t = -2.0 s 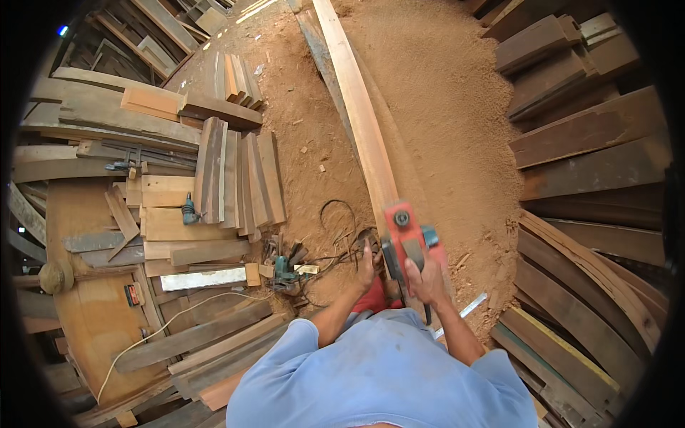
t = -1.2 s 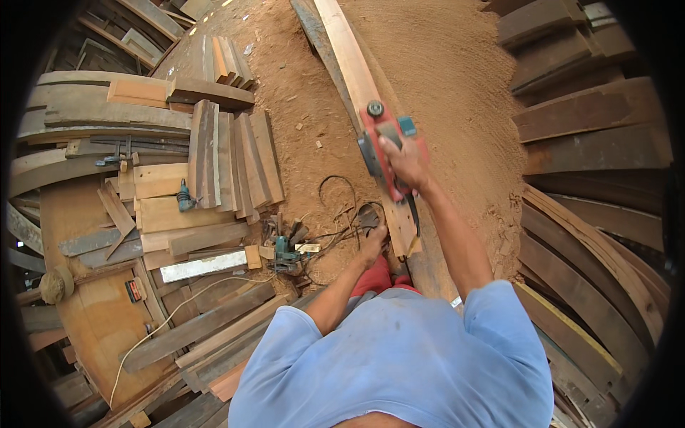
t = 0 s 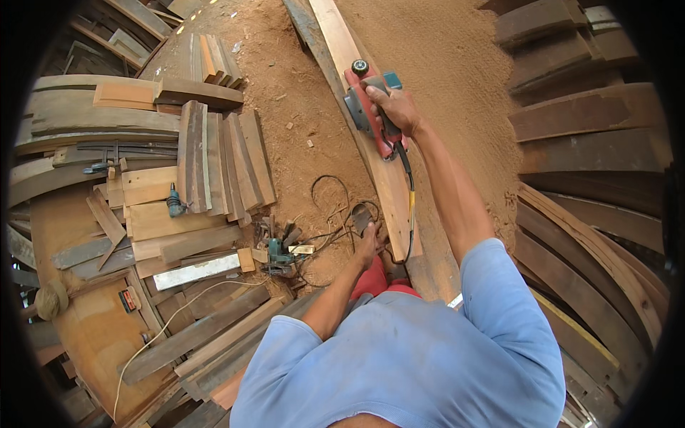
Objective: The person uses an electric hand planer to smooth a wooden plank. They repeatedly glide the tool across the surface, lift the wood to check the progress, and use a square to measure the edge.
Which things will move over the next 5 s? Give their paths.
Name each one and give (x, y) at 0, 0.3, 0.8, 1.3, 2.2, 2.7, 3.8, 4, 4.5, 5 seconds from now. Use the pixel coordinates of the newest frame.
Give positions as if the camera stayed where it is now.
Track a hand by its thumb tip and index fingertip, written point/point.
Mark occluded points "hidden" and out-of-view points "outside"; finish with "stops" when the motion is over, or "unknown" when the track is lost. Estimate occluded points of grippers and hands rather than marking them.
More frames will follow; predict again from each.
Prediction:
red electric hand planer: (374, 109) (406, 205) (414, 224) (358, 67) (392, 203) (390, 208) (406, 264) (392, 215) (338, 65) (345, 53)
left hand: (372, 223)/(380, 223) (368, 216)/(377, 218) (359, 210)/(373, 206) (375, 195)/(382, 189) (361, 206)/(379, 207) (366, 222)/(385, 223) (387, 285)/(379, 265) (370, 242)/(353, 233) (380, 187)/(375, 178) (380, 188)/(373, 178)
right hand: (368, 88)/(370, 105) (405, 210)/(406, 212) (408, 238)/(411, 232) (347, 46)/(355, 64) (385, 218)/(389, 219) (386, 219)/(390, 227) (403, 285)/(405, 280) (389, 231)/(394, 237) (327, 50)/(337, 67) (333, 36)/(339, 51)

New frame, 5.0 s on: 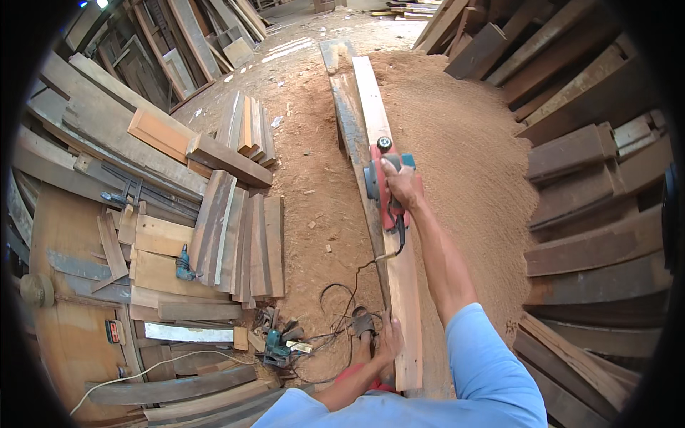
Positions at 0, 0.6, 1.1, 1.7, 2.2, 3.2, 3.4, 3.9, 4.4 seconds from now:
red electric hand planer: (390, 183) (413, 393) (408, 315) (381, 135) (399, 196) (403, 231) (390, 157) (390, 152) (405, 346)
left hand: (393, 322)/(387, 309) (356, 348)/(371, 348) (345, 325)/(357, 322) (393, 304)/(379, 292) (385, 293)/(380, 286) (362, 293)/(379, 289) (390, 295)/(379, 289) (392, 296)/(380, 290) (340, 322)/(360, 319)
right hand: (382, 161)/(384, 178) (408, 409)/(412, 398) (402, 319)/(406, 317) (372, 107)/(380, 128) (392, 175)/(393, 189) (399, 217)/(398, 226) (386, 134)/(391, 154) (383, 126)/(386, 146) (399, 365)/(401, 355)

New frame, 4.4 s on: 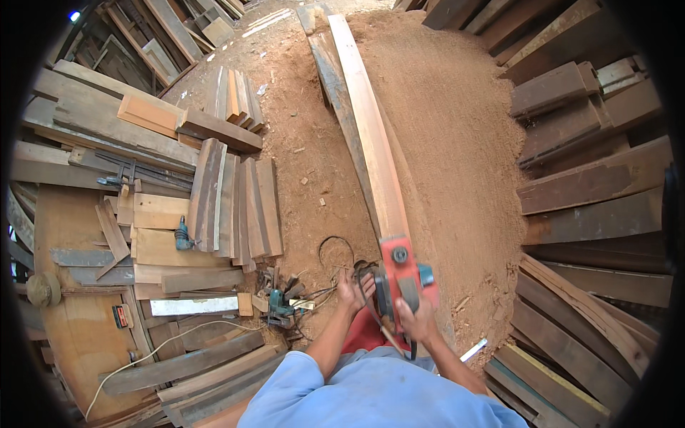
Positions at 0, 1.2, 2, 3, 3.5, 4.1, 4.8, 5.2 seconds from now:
red electric hand planer: (404, 282) (402, 189) (418, 258) (412, 338) (392, 206) (448, 358) (446, 348) (442, 331)
long pale wooden plank: (378, 155) (378, 155) (378, 155) (378, 155) (378, 155) (378, 155) (386, 213) (358, 206)
left hand: (341, 271)/(361, 269) (365, 301)/(365, 300) (367, 325)/(365, 322) (371, 350)/(370, 343) (374, 311)/(367, 304) (386, 286)/(366, 274) (381, 290)/(357, 267) (371, 287)/(362, 277)
right hand: (398, 302)/(400, 293) (382, 176)/(384, 179) (400, 231)/(402, 237) (401, 342)/(405, 335) (383, 170)/(391, 186) (443, 343)/(442, 344) (430, 335)/(432, 333) (435, 339)/(437, 343)

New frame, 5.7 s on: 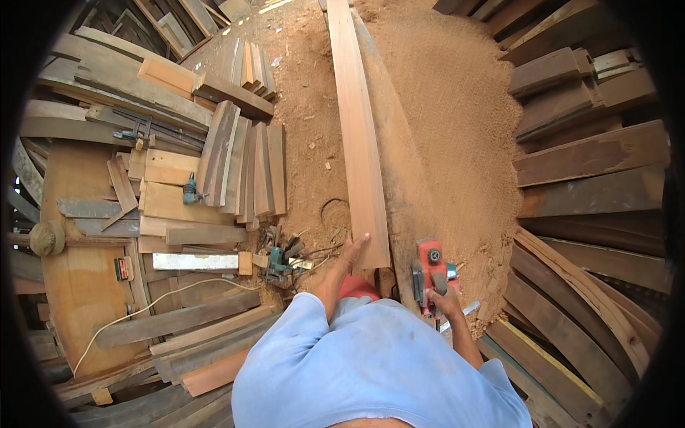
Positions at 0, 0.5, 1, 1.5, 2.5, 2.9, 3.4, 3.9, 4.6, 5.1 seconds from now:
red electric hand planer: (435, 276) (425, 292) (425, 292) (425, 292) (425, 292) (425, 292) (425, 292) (425, 292) (441, 276) (466, 282)
long pale wooden plank: (361, 139) (366, 133) (376, 90) (391, 52) (363, 122) (356, 139) (354, 137) (372, 133) (369, 131) (383, 120)
left hand: (367, 234)/(359, 229) (364, 230)/(378, 225) (332, 189)/(351, 158) (323, 128)/(356, 84) (333, 178)/(393, 163) (331, 196)/(375, 180) (327, 203)/(357, 190) (365, 222)/(370, 212) (367, 217)/(380, 221) (387, 258)/(384, 250)
right hand: (428, 293)/(431, 297) (414, 249)/(420, 241) (457, 237)/(438, 165) (507, 148)/(463, 97) (408, 271)/(411, 220) (387, 278)/(390, 234) (406, 267)/(405, 250) (443, 288)/(454, 276) (432, 292)/(435, 285) (461, 251)/(458, 252)

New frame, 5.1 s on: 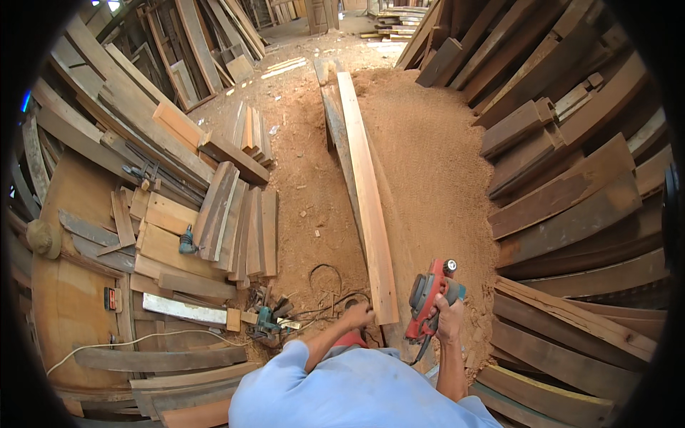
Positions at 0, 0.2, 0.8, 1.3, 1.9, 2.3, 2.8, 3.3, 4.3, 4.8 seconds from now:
red electric hand planer: (432, 300) (416, 305) (370, 223) (346, 111) (336, 128) (336, 136) (341, 108) (336, 125) (336, 115) (336, 114)
left hand: (369, 312)/(366, 306) (385, 357)/(392, 351) (336, 279)/(325, 278) (369, 244)/(359, 243) (357, 243)/(365, 244) (340, 270)/(356, 270) (371, 243)/(360, 242) (364, 247)/(357, 240) (372, 244)/(358, 239) (374, 245)/(358, 239)
right hand: (436, 294)/(434, 296) (426, 271)/(418, 275) (375, 255)/(376, 263) (354, 116)/(357, 131) (356, 170)/(357, 180) (366, 234)/(368, 247) (344, 100)/(346, 113) (347, 140)/(347, 151) (340, 112)/(343, 125) (343, 118)/(345, 130)

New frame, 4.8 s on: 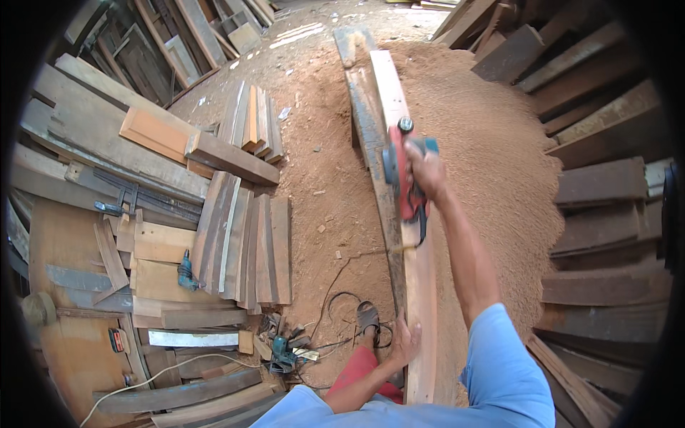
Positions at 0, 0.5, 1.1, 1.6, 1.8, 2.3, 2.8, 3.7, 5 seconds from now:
red electric hand planer: (408, 169) (431, 347) (414, 127) (433, 319) (433, 359) (417, 146) (421, 181) (416, 190) (448, 422)
long pale wooden plank: (417, 233) (417, 233) (417, 233) (417, 233) (417, 233) (417, 233) (417, 233) (417, 233) (417, 271)
left hand: (420, 327)/(402, 310) (410, 394)/(408, 372) (413, 374)/(402, 346) (411, 380)/(403, 358) (402, 390)/(398, 371) (412, 373)/(400, 341) (414, 369)/(404, 341) (369, 352)/(364, 345) (426, 364)/(417, 334)
right hand: (406, 146)/(407, 165) (423, 363)/(421, 359) (409, 98)/(412, 118) (428, 327)/(429, 333) (425, 374)/(424, 368) (412, 121)/(417, 142) (420, 161)/(421, 179) (414, 170)/(418, 196) (448, 418)/(448, 416)

